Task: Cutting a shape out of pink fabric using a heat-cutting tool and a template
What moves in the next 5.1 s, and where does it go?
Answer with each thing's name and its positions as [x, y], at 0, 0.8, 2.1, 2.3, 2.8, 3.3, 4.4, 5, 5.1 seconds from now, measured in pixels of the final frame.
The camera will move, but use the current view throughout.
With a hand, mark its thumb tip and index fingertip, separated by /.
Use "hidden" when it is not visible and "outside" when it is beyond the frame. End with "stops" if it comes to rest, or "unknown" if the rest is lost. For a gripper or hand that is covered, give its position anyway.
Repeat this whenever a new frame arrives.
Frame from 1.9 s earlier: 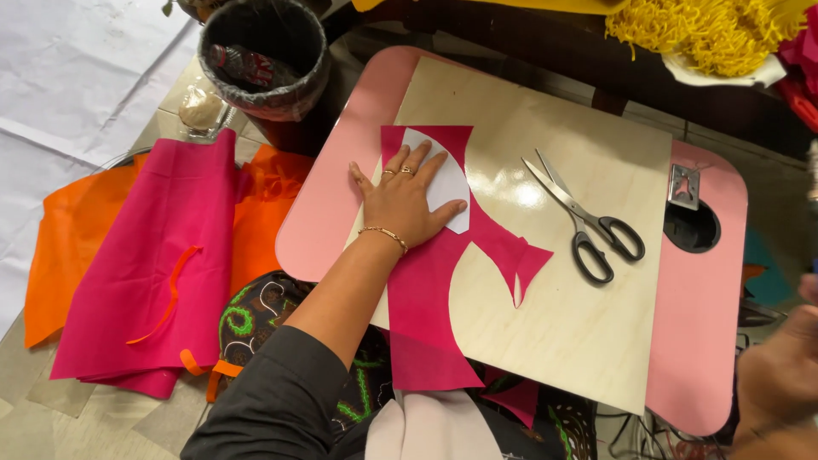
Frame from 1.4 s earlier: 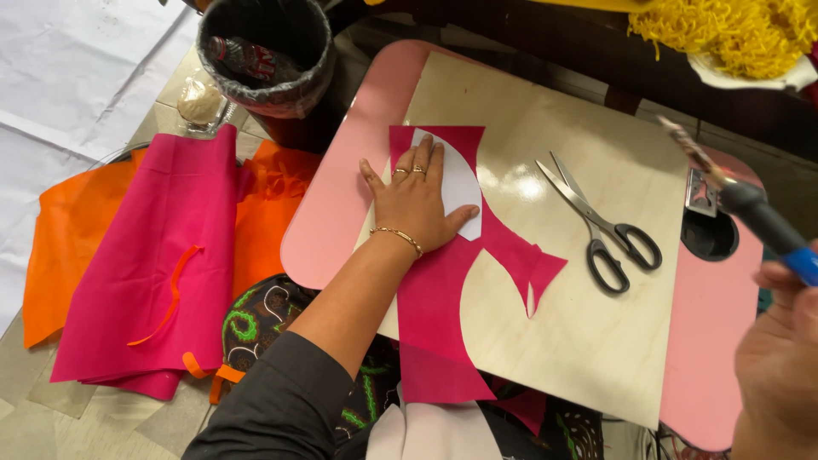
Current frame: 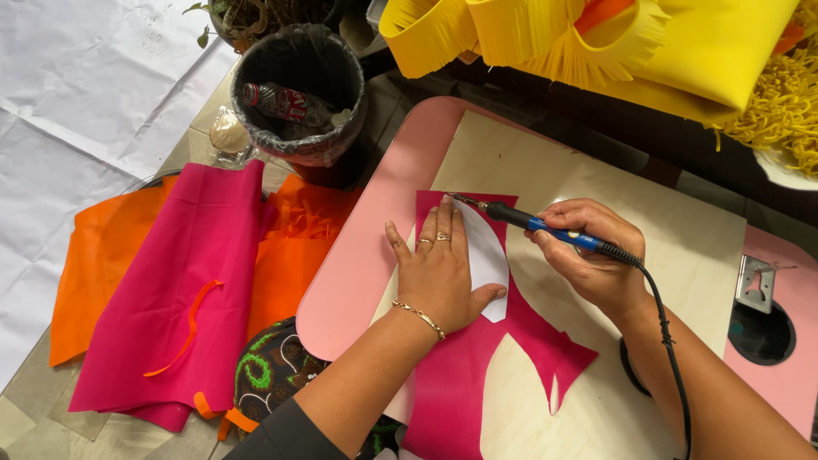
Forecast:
blue and black soldering iron: [530, 224] [530, 222] [534, 220] [537, 220] [546, 226] [548, 230] [543, 228] [557, 241] [559, 243]
right hand: [537, 233]/[546, 226] [535, 232]/[544, 224] [536, 227]/[543, 221] [540, 231]/[548, 222] [550, 236]/[557, 227] [554, 244]/[562, 234] [550, 239]/[555, 232] [565, 255]/[569, 250] [566, 256]/[572, 251]

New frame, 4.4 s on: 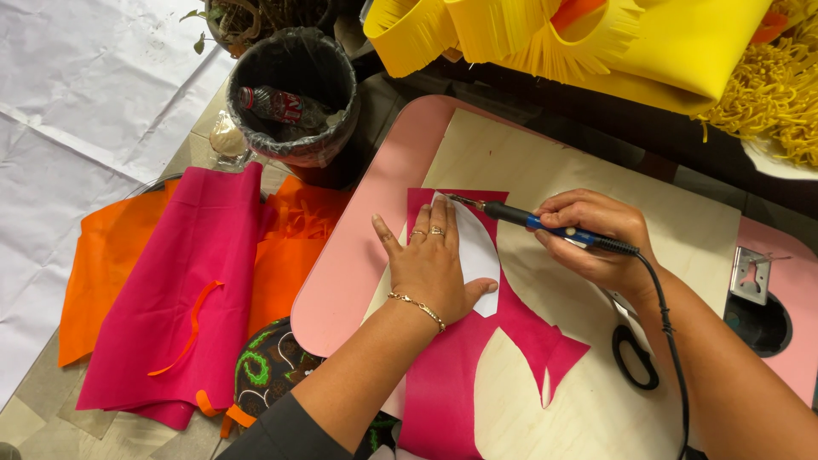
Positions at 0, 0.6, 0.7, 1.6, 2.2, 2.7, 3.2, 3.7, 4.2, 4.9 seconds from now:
blue and black soldering iron: [529, 221] [544, 234] [546, 236] [552, 250] [552, 264] [554, 275] [554, 282] [553, 289] [552, 298] [551, 311]
left hand: [494, 285]/[447, 208] [494, 285]/[447, 209] [494, 285]/[447, 209] [494, 284]/[457, 213] [494, 284]/[462, 215] [493, 283]/[462, 214] [494, 282]/[470, 220] [494, 282]/[475, 223] stops
right hand: [537, 232]/[541, 225] [553, 248]/[556, 242] [553, 249]/[559, 244] [564, 262]/[565, 258] [561, 279]/[562, 276] [562, 290]/[563, 286] [561, 301]/[564, 301] [559, 308]/[565, 308] [558, 317]/[565, 320] [556, 333]/[563, 334]

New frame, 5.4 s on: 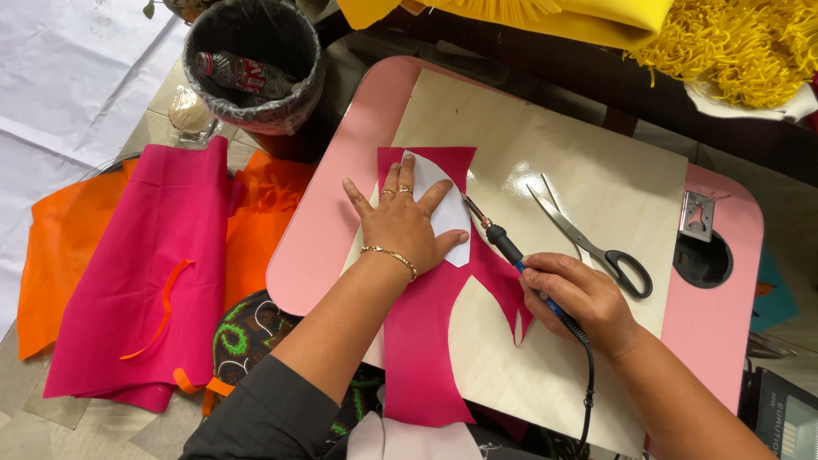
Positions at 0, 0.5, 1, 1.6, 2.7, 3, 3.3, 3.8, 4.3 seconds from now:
blue and black soldering iron: [518, 259] [518, 267] [519, 276] [519, 287] [513, 302] [511, 305] [509, 308] [507, 310] [504, 304]
right hand: [522, 282]/[527, 280] [523, 288]/[529, 288] [524, 298]/[529, 298] [521, 307]/[527, 310] [521, 325]/[525, 330] [522, 329]/[527, 336] [516, 330]/[522, 338] [512, 332]/[519, 341] [507, 323]/[514, 331]

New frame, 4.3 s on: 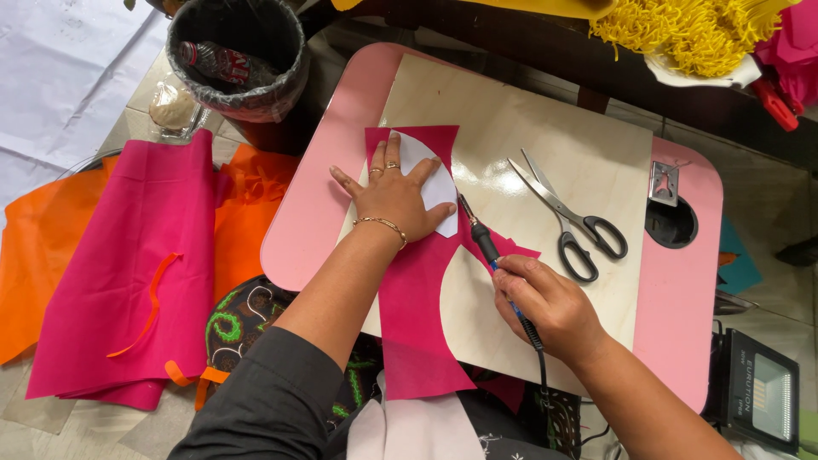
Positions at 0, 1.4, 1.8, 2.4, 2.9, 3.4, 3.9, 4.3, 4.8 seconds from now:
blue and black soldering iron: [493, 261] [492, 276] [490, 282] [488, 289] [488, 300] [488, 308] [487, 314] [487, 316] [610, 248]
left hand: [447, 205]/[435, 165] [449, 215]/[435, 162] stops
right hand: [496, 278]/[503, 285] [496, 297]/[499, 299] [496, 303]/[498, 306] [496, 309]/[497, 310] [494, 319]/[497, 321] [495, 329]/[496, 329] [495, 335]/[494, 335] [497, 337]/[496, 338] [628, 255]/[629, 253]

